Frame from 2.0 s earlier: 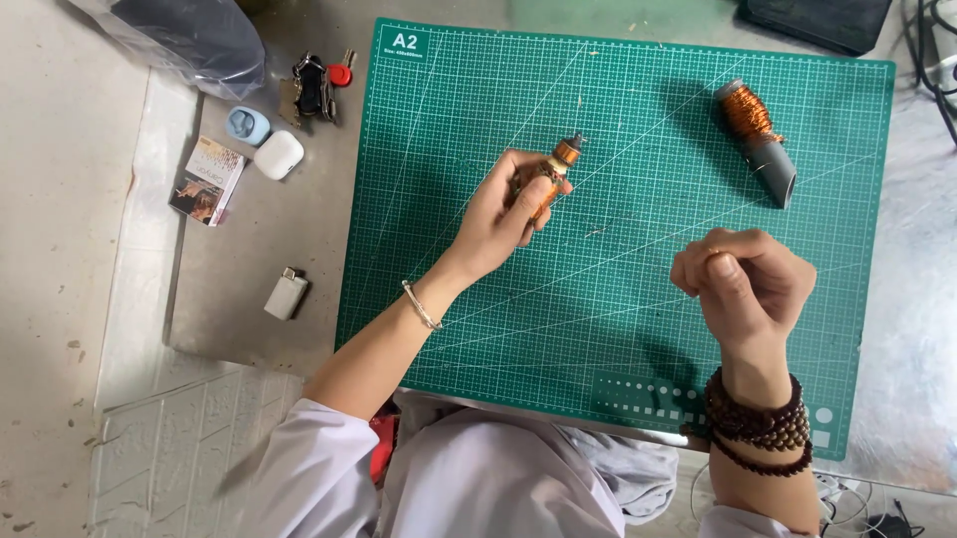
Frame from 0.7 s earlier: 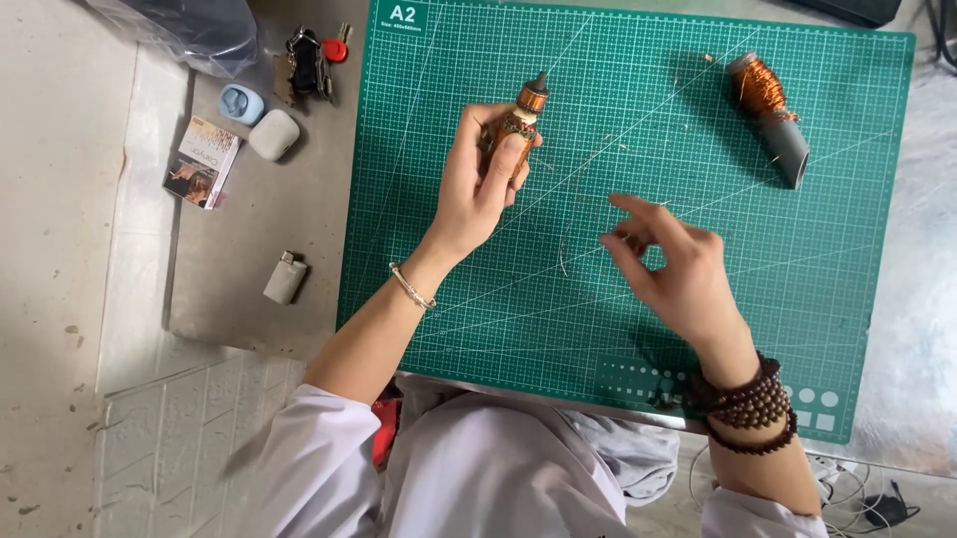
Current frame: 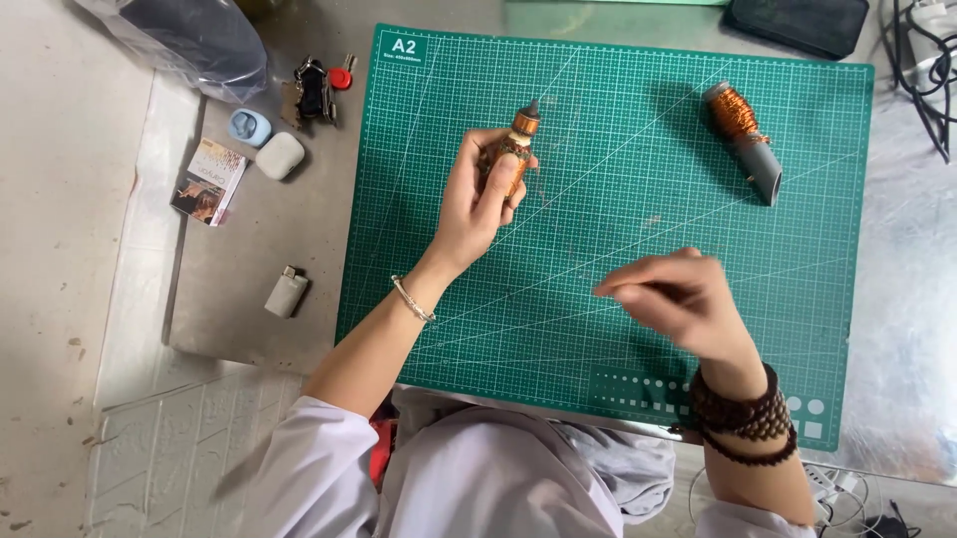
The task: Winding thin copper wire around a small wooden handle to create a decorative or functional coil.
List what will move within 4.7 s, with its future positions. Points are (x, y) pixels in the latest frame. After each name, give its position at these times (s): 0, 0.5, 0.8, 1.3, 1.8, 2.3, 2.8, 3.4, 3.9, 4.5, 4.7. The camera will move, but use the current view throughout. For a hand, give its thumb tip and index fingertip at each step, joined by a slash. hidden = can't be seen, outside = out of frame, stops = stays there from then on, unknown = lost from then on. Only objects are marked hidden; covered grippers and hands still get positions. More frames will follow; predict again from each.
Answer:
copper-wound motor armature: (513, 154) (499, 148) (497, 153) (502, 153) (503, 154) (507, 159) (505, 152) (516, 164) (511, 164) (480, 146) (479, 147)
thin copper wire strand: (598, 284) (609, 267) (626, 271) (685, 216) (598, 192) (622, 240) (631, 216) (685, 224) (664, 220) (741, 190) (709, 199)
left hand: (511, 158)/(517, 143) (498, 150)/(503, 136) (495, 153)/(502, 138) (503, 156)/(510, 141) (500, 152)/(509, 140) (506, 156)/(513, 143) (505, 154)/(514, 143) (518, 166)/(527, 148) (510, 165)/(522, 147) (468, 135)/(487, 131) (469, 136)/(486, 130)
right hand: (625, 286)/(605, 287) (624, 280)/(613, 299) (673, 240)/(650, 245) (697, 234)/(688, 200) (615, 280)/(616, 267) (614, 275)/(603, 263) (687, 344)/(665, 351) (701, 220)/(718, 280) (773, 178)/(760, 136) (762, 182)/(764, 187) (745, 215)/(748, 231)

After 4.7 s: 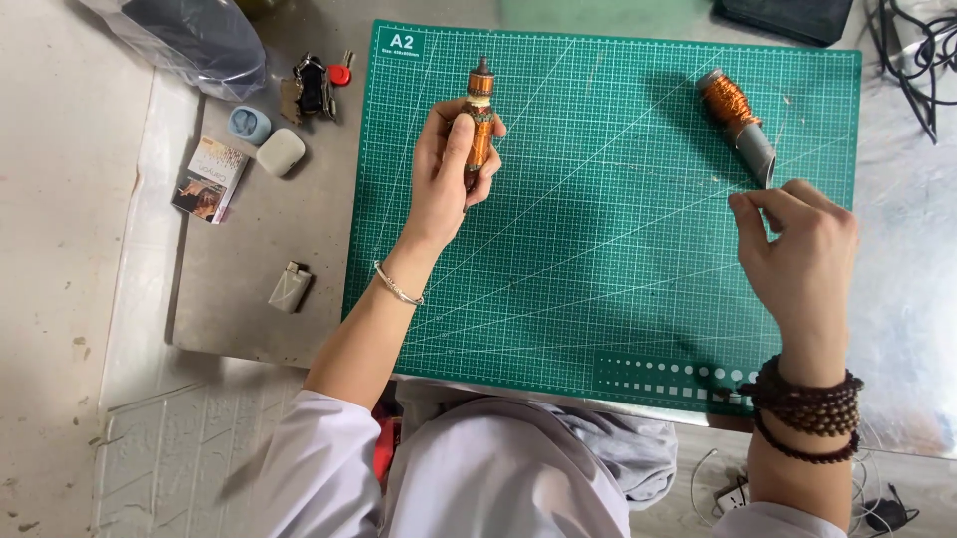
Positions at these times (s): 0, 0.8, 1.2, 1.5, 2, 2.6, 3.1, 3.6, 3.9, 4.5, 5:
copper-wound motor armature: (477, 131) (520, 153) (534, 171) (547, 184) (561, 190) (561, 197) (556, 205) stops
thin copper wire strand: (703, 179) (629, 218) (578, 185) (572, 206) (587, 206) (584, 208) stops
left hand: (467, 121)/(483, 115) (522, 156)/(529, 138) (537, 172)/(537, 154) (554, 186)/(557, 167) (565, 189)/(571, 176) (553, 202)/(576, 178) (549, 213)/(574, 188) (558, 203)/(582, 172) (554, 210)/(580, 179) (553, 215)/(580, 188) (557, 206)/(582, 187)
right hand: (738, 194)/(741, 210) (690, 264)/(713, 198) (558, 216)/(552, 180) (576, 210)/(574, 209) (582, 217)/(580, 216) (578, 215)/(576, 214) (572, 217)/(569, 217) (580, 212)/(580, 212) (575, 211)/(574, 214) (576, 217)/(576, 220) (575, 219)/(574, 221)

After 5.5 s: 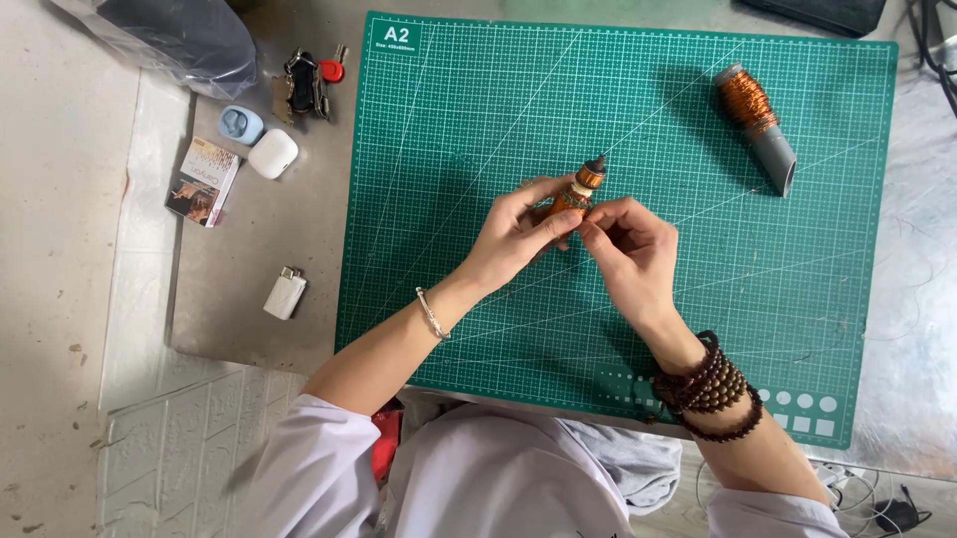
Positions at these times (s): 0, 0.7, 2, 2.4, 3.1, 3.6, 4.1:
copper-wound motor armature: (568, 208) (569, 205) (574, 212) (563, 203) (528, 171) (521, 162) (497, 147)
thin copper wire strand: (586, 221) (588, 222) (591, 232) (589, 228) (572, 198) (590, 189) (598, 177)
left hand: (578, 220)/(586, 182) (578, 217)/(579, 179) (575, 221)/(583, 189) (571, 209)/(574, 176) (536, 181)/(536, 148) (526, 177)/(529, 145) (502, 161)/(501, 126)
right hand: (581, 224)/(582, 226) (585, 230)/(584, 230) (594, 237)/(590, 236) (597, 240)/(595, 237) (614, 220)/(609, 224) (646, 206)/(640, 207) (672, 192)/(672, 193)

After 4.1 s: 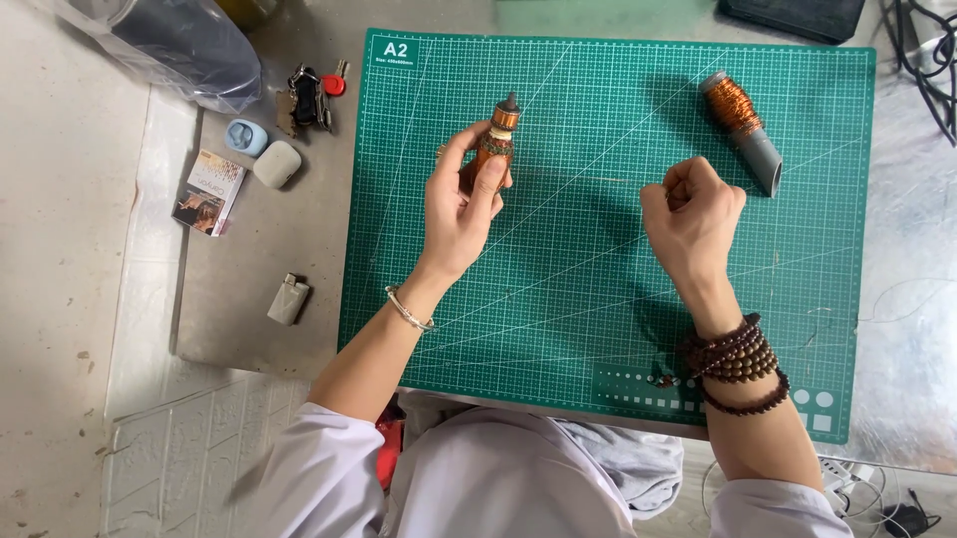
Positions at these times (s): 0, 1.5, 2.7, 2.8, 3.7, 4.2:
copper-wound motor armature: (492, 154) (451, 134) (558, 211) (559, 213) (522, 178) (511, 169)
thin copper wire strand: (591, 182) (594, 149) (637, 266) (637, 267) (613, 204) (621, 202)
left hand: (497, 167)/(496, 134) (458, 140)/(457, 106) (568, 220)/(566, 186) (568, 220)/(566, 187) (527, 187)/(523, 157) (518, 176)/(520, 146)
right hand: (663, 196)/(662, 196) (738, 173)/(749, 164) (584, 232)/(583, 233) (587, 233)/(586, 232) (642, 203)/(643, 203) (644, 192)/(642, 195)

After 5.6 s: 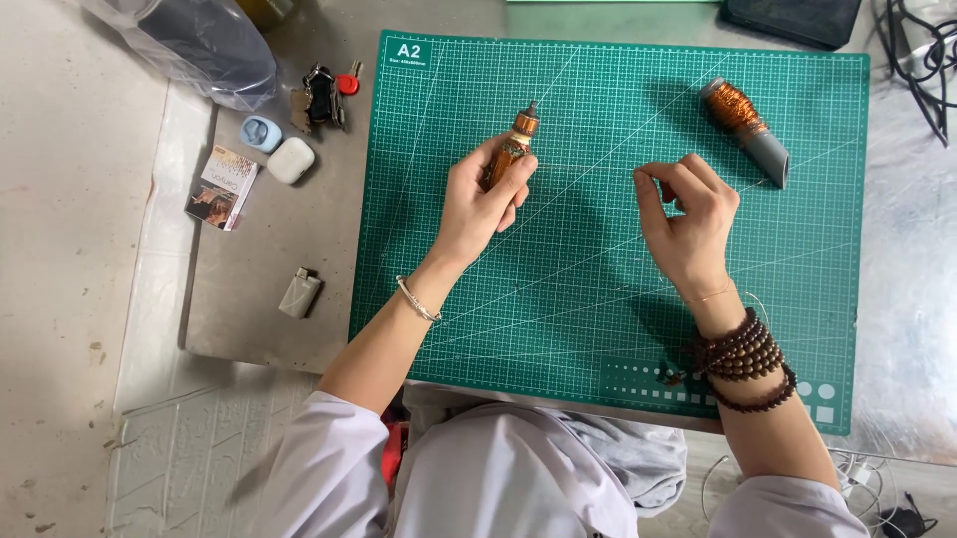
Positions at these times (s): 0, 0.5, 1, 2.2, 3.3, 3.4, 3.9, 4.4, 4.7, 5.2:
copper-wound motor armature: (510, 155) (510, 162) (507, 164) (537, 175) (536, 185) (536, 185) (525, 170) (502, 154) (494, 144) (533, 177)
thin copper wire strand: (634, 170) (632, 187) (621, 209) (615, 198) (608, 203) (608, 203) (607, 201) (654, 205) (675, 259) (638, 240)
left hand: (533, 164)/(533, 141) (508, 146)/(533, 134) (497, 158)/(534, 123) (522, 169)/(553, 145) (536, 195)/(567, 169) (536, 193)/(568, 168) (548, 185)/(558, 157) (527, 164)/(534, 137) (515, 154)/(525, 122) (557, 192)/(557, 151)
right hand: (643, 170)/(637, 175) (639, 185)/(634, 192) (628, 211)/(628, 214) (618, 196)/(616, 205) (613, 204)/(611, 207) (613, 204)/(611, 206) (613, 203)/(611, 208) (594, 259)/(579, 242) (678, 341)/(688, 361) (680, 228)/(659, 197)

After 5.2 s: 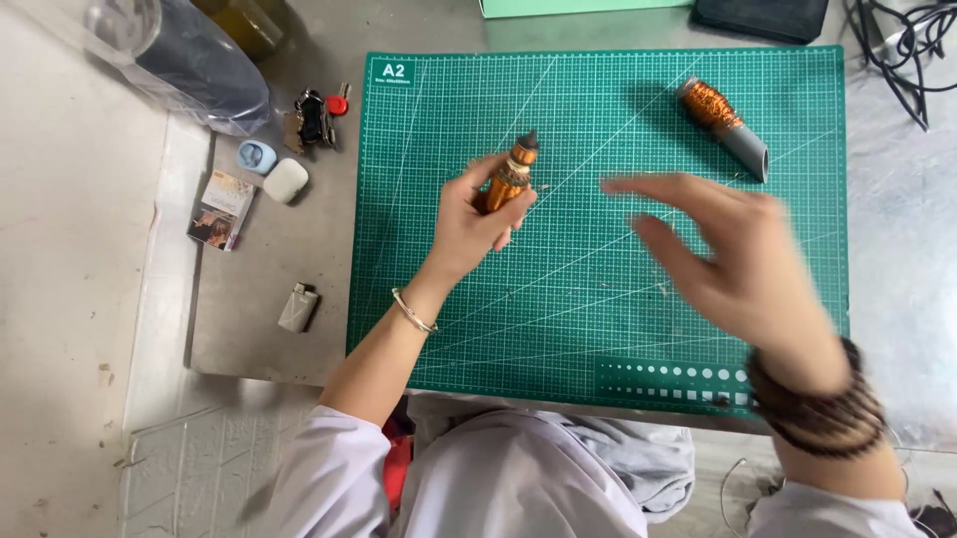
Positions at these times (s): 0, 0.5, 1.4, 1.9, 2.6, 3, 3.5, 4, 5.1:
copper-wound motor armature: (508, 184) (502, 176) (527, 194) (529, 189) (521, 181) (526, 187) stops
thin copper wire strand: (613, 239) (534, 193) (545, 191) stops
left hand: (531, 197)/(530, 157) (522, 182)/(531, 156) (520, 191)/(542, 170) (523, 183)/(545, 168) (510, 170)/(535, 155) (518, 177)/(543, 163) (521, 183)/(546, 172) (526, 183)/(542, 167) (525, 179)/(541, 159)
right hand: (641, 224)/(619, 196) (540, 200)/(536, 199) (541, 192)/(541, 201) stops

